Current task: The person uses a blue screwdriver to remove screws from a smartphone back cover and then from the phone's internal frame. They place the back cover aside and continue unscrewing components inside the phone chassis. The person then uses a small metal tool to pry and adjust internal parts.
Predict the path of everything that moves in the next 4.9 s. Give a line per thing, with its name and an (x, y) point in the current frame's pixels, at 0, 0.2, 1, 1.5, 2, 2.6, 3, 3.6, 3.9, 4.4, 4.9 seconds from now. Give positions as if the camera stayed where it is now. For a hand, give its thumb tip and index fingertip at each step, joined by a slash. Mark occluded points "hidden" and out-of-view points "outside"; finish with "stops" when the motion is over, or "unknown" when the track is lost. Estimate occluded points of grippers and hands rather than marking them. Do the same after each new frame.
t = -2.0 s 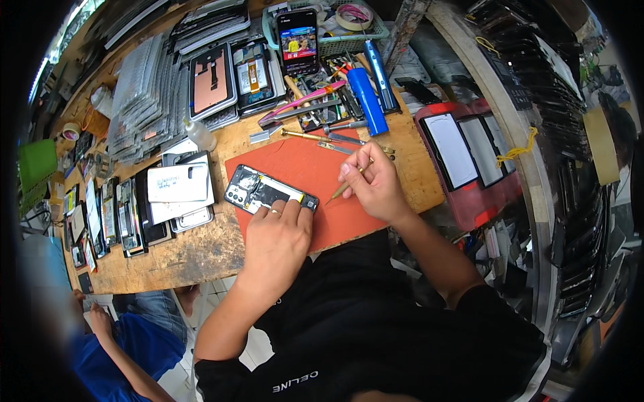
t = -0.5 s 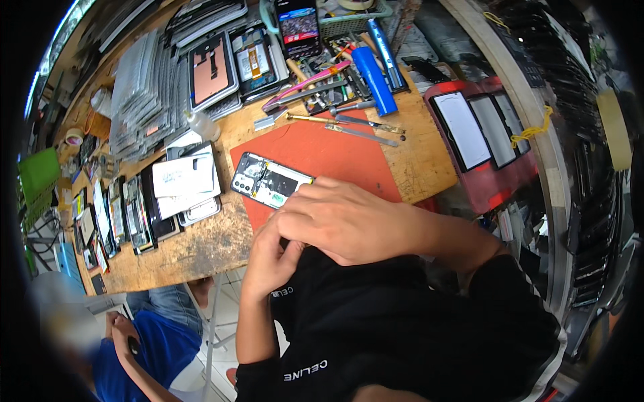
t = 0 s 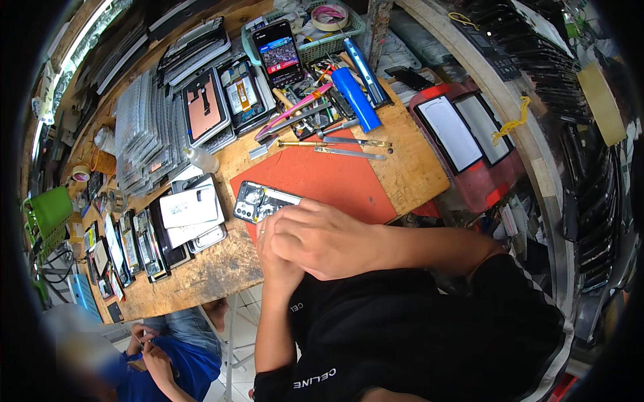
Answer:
opened smartphone with back cover removed: (276, 206) (275, 209) (277, 208) (275, 213) (273, 211) (276, 207) (275, 209) (276, 211) (280, 209) (310, 210) (329, 209)
left hand: (304, 237)/(290, 210) (306, 249)/(289, 215) (304, 248)/(301, 239) (217, 221)/(213, 220) (268, 240)/(273, 216) (289, 238)/(275, 210) (290, 244)/(285, 231) (291, 241)/(289, 235) (268, 236)/(266, 232) (169, 231)/(166, 229) (276, 194)/(277, 180)
right hand: (297, 255)/(278, 243) (311, 262)/(291, 247) (325, 223)/(323, 210) (331, 216)/(333, 206) (305, 223)/(306, 212) (286, 256)/(269, 244) (293, 253)/(277, 238) (315, 204)/(308, 191) (311, 230)/(314, 199) (340, 238)/(337, 198) (335, 159)/(334, 147)

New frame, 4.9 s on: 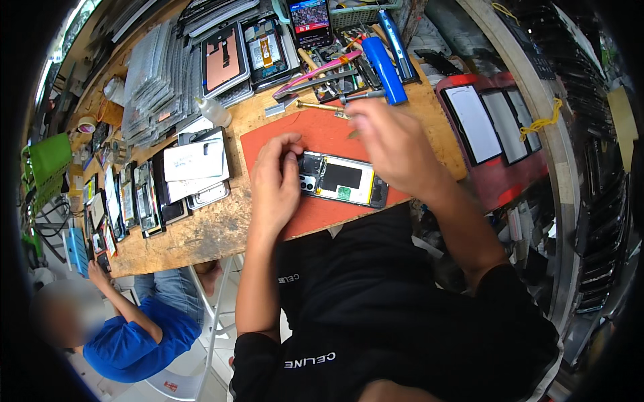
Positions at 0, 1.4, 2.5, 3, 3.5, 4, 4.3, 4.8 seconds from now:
small brass screwdriver: (354, 134) hidden (323, 157) (417, 240) hidden hidden hidden hidden
left hand: (288, 156)/(292, 142) (300, 166)/(301, 152) (311, 171)/(307, 167) (301, 273)/(306, 268) (311, 264)/(315, 265) (302, 277)/(304, 268) (288, 313)/(280, 304) (321, 263)/(313, 254)
right hand: (357, 127)/(358, 114) (323, 175)/(295, 166) (331, 141)/(320, 131) (413, 267)/(411, 262) (410, 270)/(411, 259) (396, 274)/(403, 268) (379, 265)/(384, 257) (361, 254)/(366, 237)

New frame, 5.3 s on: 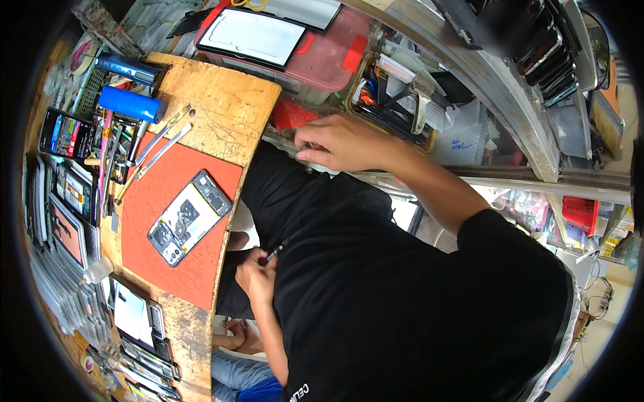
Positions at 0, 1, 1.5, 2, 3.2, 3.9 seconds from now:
opened smartphone with back cover removed: (189, 218) (188, 221) (185, 226) (190, 227) (191, 224) (178, 230)
small brass screwdriver: hidden (151, 204) (150, 228) hidden hidden (134, 211)
left hand: (275, 258)/(265, 256) (168, 253)/(145, 241) (174, 250)/(148, 243) (171, 239)/(161, 237) (178, 232)/(158, 222) (162, 258)/(161, 264)
right hand: (303, 159)/(305, 146) (151, 214)/(135, 215) (145, 222)/(132, 223) (154, 236)/(140, 241) (154, 230)/(133, 233) (136, 228)/(126, 217)

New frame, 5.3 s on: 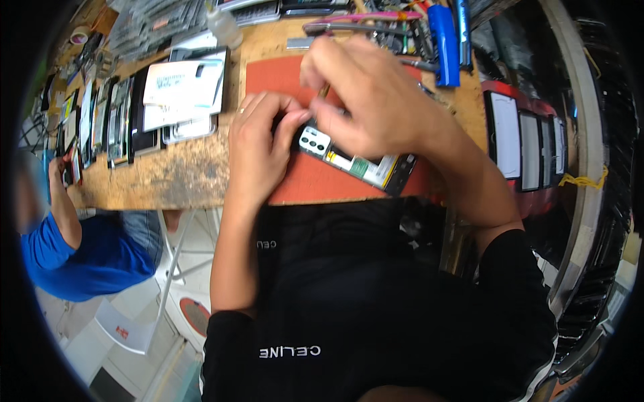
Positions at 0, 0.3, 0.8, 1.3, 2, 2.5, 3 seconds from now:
left hand: (303, 115)/(293, 115) (311, 114)/(299, 105) (300, 118)/(291, 114) (306, 116)/(298, 113) (170, 122)/(173, 128) (150, 119)/(152, 120) (168, 111)/(169, 111)
right hand: (339, 102)/(318, 89) (318, 92)/(314, 67) (321, 61)/(331, 47) (320, 78)/(332, 63) (320, 78)/(330, 67) (324, 81)/(334, 68) (334, 89)/(337, 78)

